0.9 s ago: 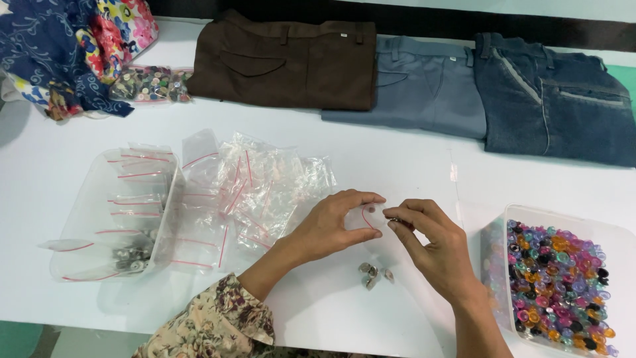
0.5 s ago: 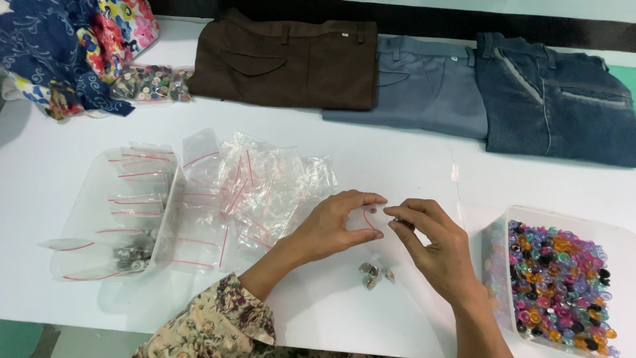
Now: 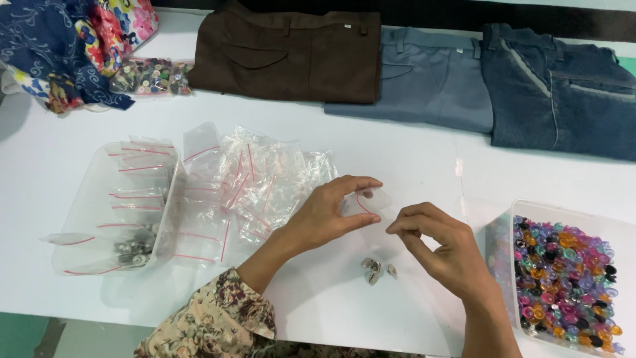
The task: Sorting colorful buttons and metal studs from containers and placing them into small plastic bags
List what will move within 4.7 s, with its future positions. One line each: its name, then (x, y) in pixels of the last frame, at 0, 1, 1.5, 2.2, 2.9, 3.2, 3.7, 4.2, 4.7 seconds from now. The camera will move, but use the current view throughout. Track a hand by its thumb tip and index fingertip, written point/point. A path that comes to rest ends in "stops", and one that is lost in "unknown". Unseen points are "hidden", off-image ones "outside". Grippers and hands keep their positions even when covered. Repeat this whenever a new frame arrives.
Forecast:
small clear zip bag with red seal: (366, 202) (367, 203) (373, 212) (373, 213) (371, 209) (372, 211) (376, 217) (374, 217) (371, 212)
small bunch of metal studs: (371, 265) (392, 236) (401, 215) hidden hidden hidden hidden hidden hidden
pair of metal studs: (382, 273) (382, 273) (382, 273) (382, 273) (372, 279) (383, 244) (398, 219) hidden hidden
left hand: (378, 221)/(381, 187) (379, 220)/(381, 187) (384, 230)/(389, 197) (384, 231)/(390, 198) (380, 228)/(386, 196) (383, 230)/(388, 198) (385, 236)/(392, 203) (386, 235)/(393, 204) (378, 211)/(393, 195)
right hand: (403, 231)/(388, 233) (393, 240)/(377, 230) (404, 221)/(395, 206) (402, 222)/(394, 209) (367, 284)/(364, 292) (386, 248)/(378, 245) (402, 225)/(396, 214) (401, 225)/(397, 213) (413, 213)/(408, 199)

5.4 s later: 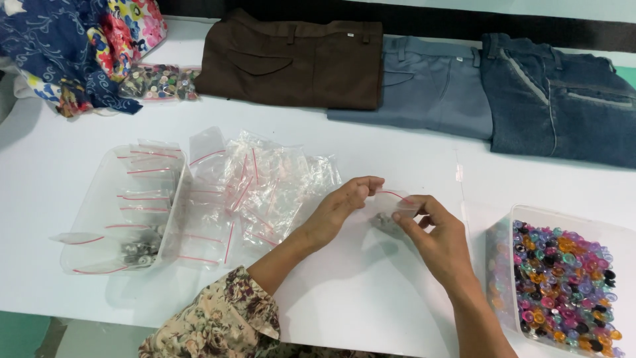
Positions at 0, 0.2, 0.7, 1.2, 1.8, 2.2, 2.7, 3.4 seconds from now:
left hand: (366, 187)/(382, 180) (381, 215)/(380, 187) (383, 217)/(381, 205) (388, 225)/(384, 224) (388, 229)/(379, 228) (380, 212)/(377, 207) (382, 213)/(379, 209) (380, 213)/(380, 212)
right hand: (394, 217)/(402, 206) (391, 214)/(396, 209) (385, 221)/(389, 220) (385, 218)/(389, 217) (400, 211)/(400, 210) (378, 234)/(387, 235) (379, 223)/(386, 223) (398, 216)/(400, 218)

